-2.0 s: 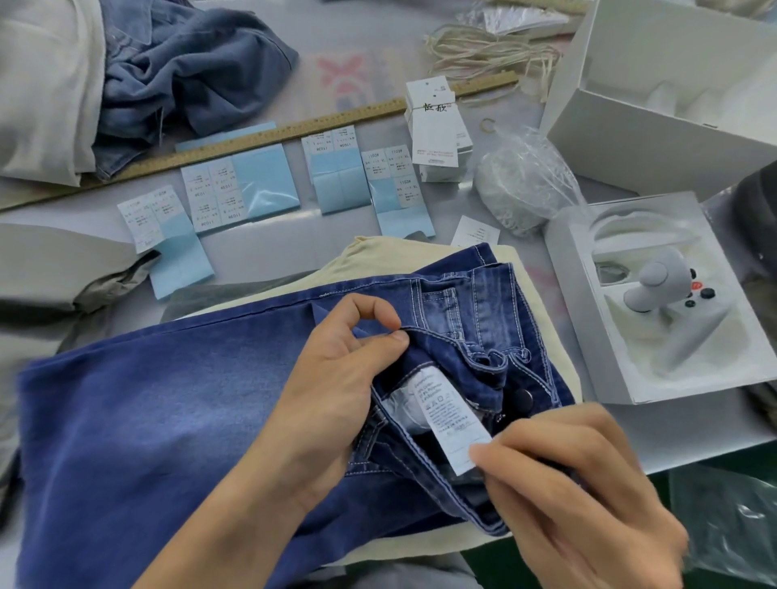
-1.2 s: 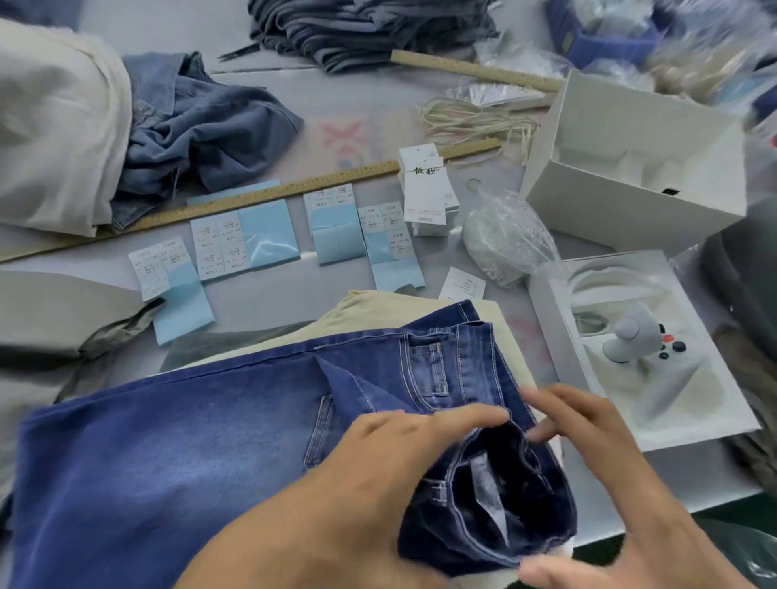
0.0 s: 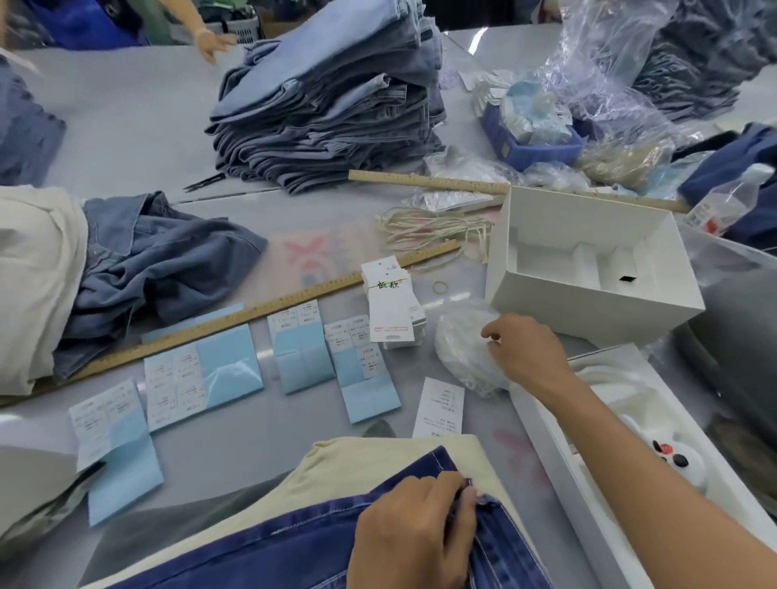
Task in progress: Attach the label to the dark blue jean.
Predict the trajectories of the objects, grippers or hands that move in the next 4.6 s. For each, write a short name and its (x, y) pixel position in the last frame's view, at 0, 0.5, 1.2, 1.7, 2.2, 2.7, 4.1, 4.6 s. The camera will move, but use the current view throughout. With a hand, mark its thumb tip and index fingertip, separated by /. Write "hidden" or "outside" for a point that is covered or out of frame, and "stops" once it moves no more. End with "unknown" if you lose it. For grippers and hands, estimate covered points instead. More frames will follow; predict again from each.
dark blue jeans: (303, 553) (421, 521) stops
clear plastic bag of tag strings: (471, 346) (464, 347) (480, 352) (478, 347) (485, 356) (487, 345) (467, 358) (464, 361)
left hand: (476, 498)/(471, 505) (328, 344)/(326, 348) (451, 333)/(472, 318) (453, 328)/(459, 308) (499, 322)/(500, 326) (491, 335)/(485, 322) (449, 276)/(446, 263) (440, 335)/(444, 334)
right hand: (498, 339)/(481, 331) (492, 340)/(483, 350) (472, 334)/(472, 322) (496, 302)/(491, 302) (515, 289)/(507, 288) (530, 285)/(521, 289) (491, 347)/(488, 349) (480, 361)/(463, 362)

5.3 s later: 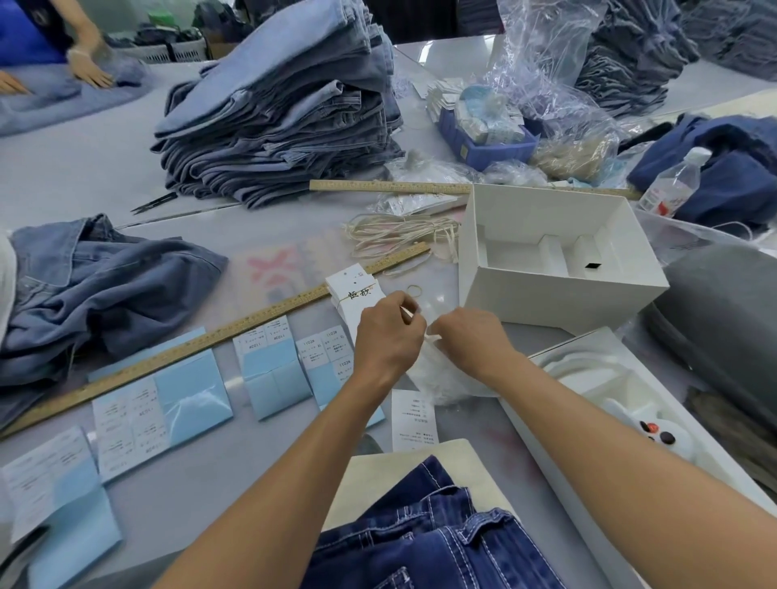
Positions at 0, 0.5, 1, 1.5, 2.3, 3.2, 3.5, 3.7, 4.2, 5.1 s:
white tag string: hidden (441, 327) (483, 264) (481, 280) (401, 462) outside stops
white hang tag: (356, 298) (356, 298) (356, 298) (356, 298) (356, 298) (356, 298) (356, 298) (352, 291) (352, 302) (355, 322)
left hand: (416, 313)/(420, 312) (415, 314)/(417, 313) (415, 324)/(419, 316) (420, 327)/(420, 307) (453, 414)/(491, 419) outside (239, 478)/(247, 475) (253, 417)/(261, 419) (281, 383)/(288, 388) (312, 358)/(314, 350)
right hand: (449, 331)/(437, 335) (451, 326)/(443, 328) (487, 253)/(484, 260) (495, 252)/(494, 264) (466, 393)/(460, 391) (477, 557)/(452, 550) (364, 352)/(353, 325) (364, 349)/(354, 308) (363, 330)/(380, 330) (355, 320)/(375, 331)

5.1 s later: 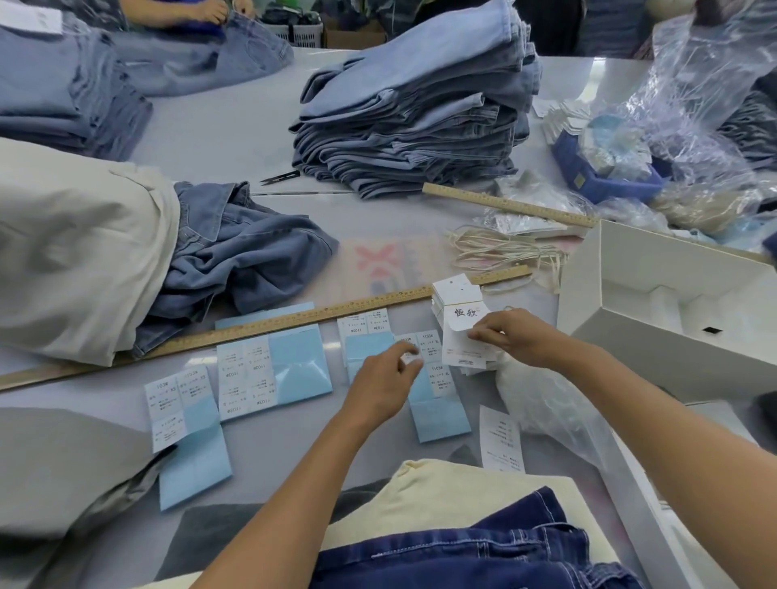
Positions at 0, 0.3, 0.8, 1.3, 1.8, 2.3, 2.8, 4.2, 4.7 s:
dark blue jeans: (443, 559) (443, 559) (443, 559) (443, 559) (443, 559) outside outside outside outside
white hang tag: (466, 333) (473, 325) (461, 574) outside stops
left hand: (421, 358)/(421, 350) (461, 355)/(462, 350) (369, 332)/(377, 324) (357, 366)/(368, 351) (380, 380)/(386, 365) outside/(631, 567) outside outside outside/(618, 545)
right hand: (468, 331)/(481, 345) (486, 323)/(481, 325) outside (437, 474)/(417, 475) (404, 374)/(393, 370) outside outside outside outside

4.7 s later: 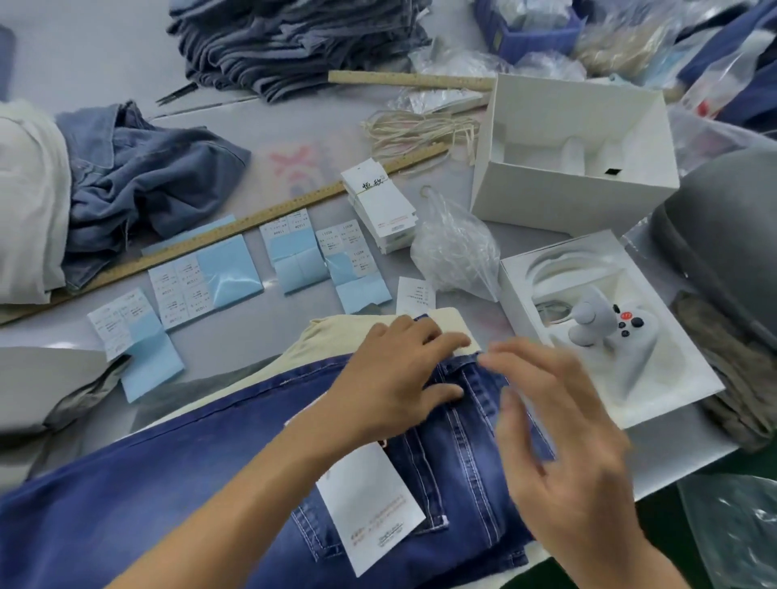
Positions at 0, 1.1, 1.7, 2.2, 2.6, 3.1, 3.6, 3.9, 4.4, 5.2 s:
dark blue jeans: (285, 486) (323, 417) hidden hidden hidden hidden hidden hidden hidden hidden
left hand: (463, 380)/(467, 335) (273, 290)/(274, 261) (279, 274)/(279, 246) (274, 277)/(275, 245) (276, 277)/(273, 244) (267, 273)/(272, 251) (302, 284)/(308, 255) (303, 283)/(309, 255) (307, 283)/(313, 254) (250, 248)/(261, 241)
right hand: (504, 390)/(482, 360) (303, 265)/(297, 249) (296, 262)/(300, 264) (293, 263)/(288, 250) (292, 264)/(284, 249) (343, 237)/(342, 231) (356, 284)/(366, 256) (365, 270)/(369, 254) (354, 262)/(351, 238) (309, 277)/(301, 253)

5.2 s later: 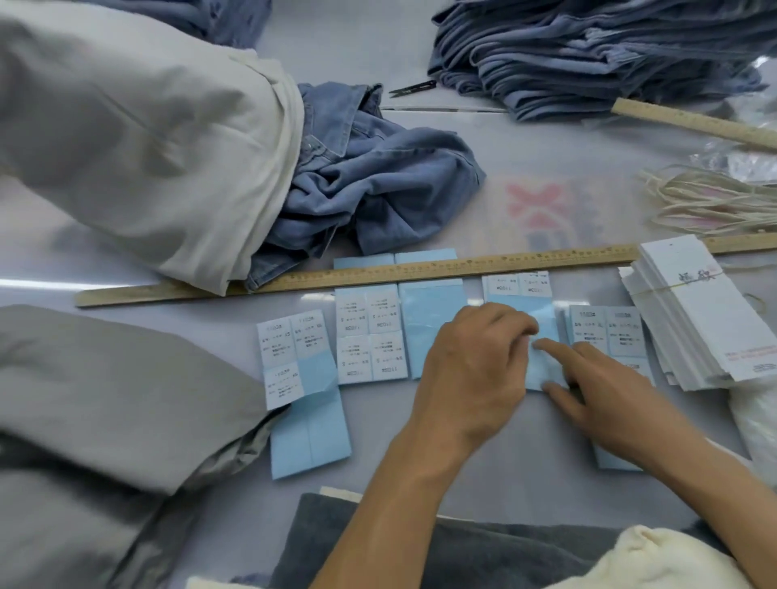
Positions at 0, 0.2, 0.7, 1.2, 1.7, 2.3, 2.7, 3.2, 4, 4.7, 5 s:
blue-backed sticker sheet: (430, 316) (430, 316) (430, 316) (430, 316) (430, 316) (428, 326) (437, 370) (457, 384) (460, 366) (468, 353) (468, 346)
left hand: (515, 333)/(527, 324) (431, 328)/(437, 303) (313, 361)/(330, 351) (328, 306)/(335, 293) (356, 339)/(340, 293) (358, 349)/(351, 292) (383, 323)/(384, 290) (413, 380)/(450, 364) (435, 348)/(431, 304) (440, 367)/(456, 307) (424, 344)/(431, 333)
right hand: (541, 379)/(533, 337) (536, 380)/(528, 344) (388, 331)/(381, 314) (394, 300)/(391, 291) (393, 303)/(389, 283) (444, 387)/(424, 316) (455, 401)/(434, 377) (464, 351)/(456, 308) (489, 366)/(502, 318) (485, 348)/(494, 341) (533, 319)/(492, 340)

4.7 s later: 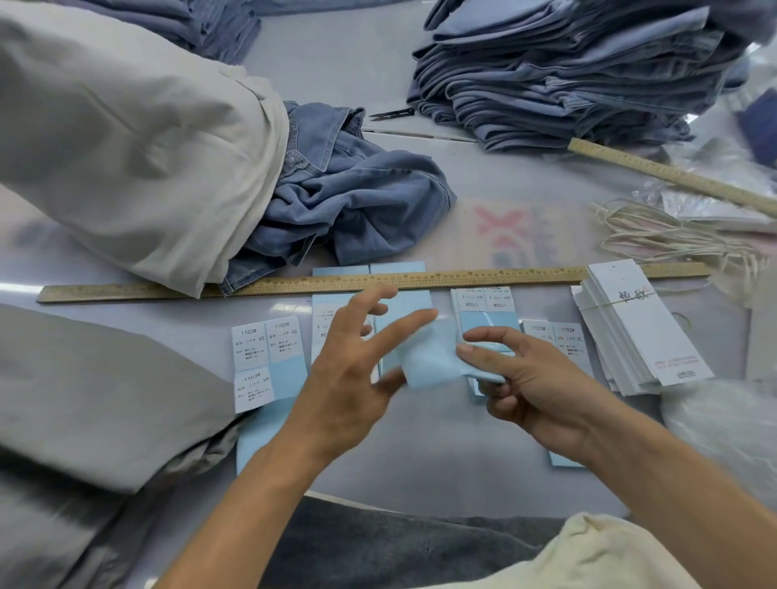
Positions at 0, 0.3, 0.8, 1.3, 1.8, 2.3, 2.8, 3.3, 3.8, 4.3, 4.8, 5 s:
blue-backed sticker sheet: (439, 357) (440, 350) (452, 325) (437, 359) (451, 363) (460, 374) (458, 383) (442, 365) (408, 340) stops
white size sticker: hidden hidden hidden (412, 322) (430, 331) (444, 335) (444, 339) (337, 286) (471, 348) (636, 457) outside outside
left hand: (414, 371)/(430, 315) (399, 349)/(406, 339) (429, 323)/(453, 251) (435, 312)/(437, 305) (427, 343)/(417, 312) (452, 370)/(438, 348) (435, 363)/(435, 362) (314, 297)/(317, 301) (429, 383)/(425, 377) (599, 570)/(593, 554) outside outside
right hand: (455, 351)/(463, 347) (496, 324)/(461, 345) (527, 332)/(501, 318) (477, 346)/(459, 346) (473, 359)/(453, 339) (475, 351)/(447, 343) (468, 358)/(446, 348) (471, 339)/(448, 343) (504, 329)/(477, 367) (681, 453)/(690, 477) outside outside

